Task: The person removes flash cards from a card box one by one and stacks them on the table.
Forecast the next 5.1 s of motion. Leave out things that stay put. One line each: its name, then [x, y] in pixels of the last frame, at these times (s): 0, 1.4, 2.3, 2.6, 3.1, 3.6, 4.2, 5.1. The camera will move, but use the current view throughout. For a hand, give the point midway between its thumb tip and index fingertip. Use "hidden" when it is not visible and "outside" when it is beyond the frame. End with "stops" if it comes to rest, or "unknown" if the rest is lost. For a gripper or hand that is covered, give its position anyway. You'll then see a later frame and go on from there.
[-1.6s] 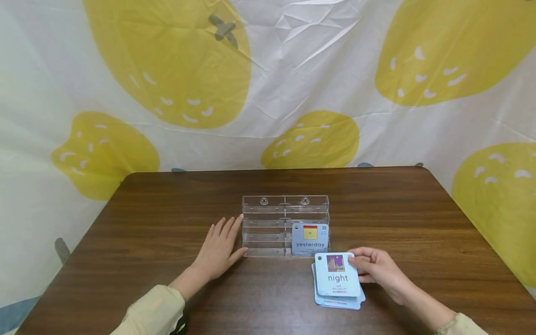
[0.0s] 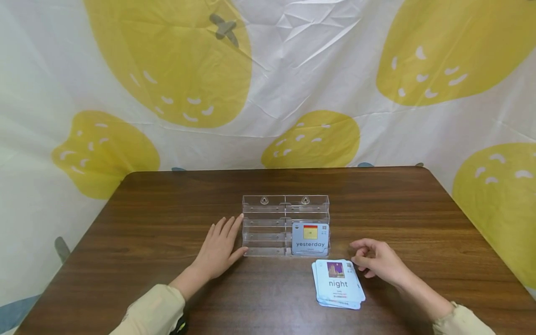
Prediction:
light blue "yesterday" flash card: [310, 239] [310, 240] [309, 241] [309, 243] [312, 240] [314, 235] [322, 235] [335, 264]
right hand: [349, 248] [325, 217] [319, 223] [319, 232] [322, 230] [325, 226] [334, 228] [342, 243]

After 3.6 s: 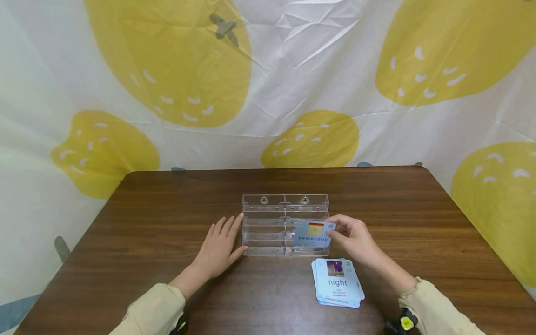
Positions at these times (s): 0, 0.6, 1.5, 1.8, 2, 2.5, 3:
light blue "yesterday" flash card: [314, 234] [322, 234] [335, 263] [336, 270] [337, 273] [340, 277] hidden
right hand: [324, 225] [333, 227] [341, 242] [342, 247] [342, 250] [342, 256] unknown

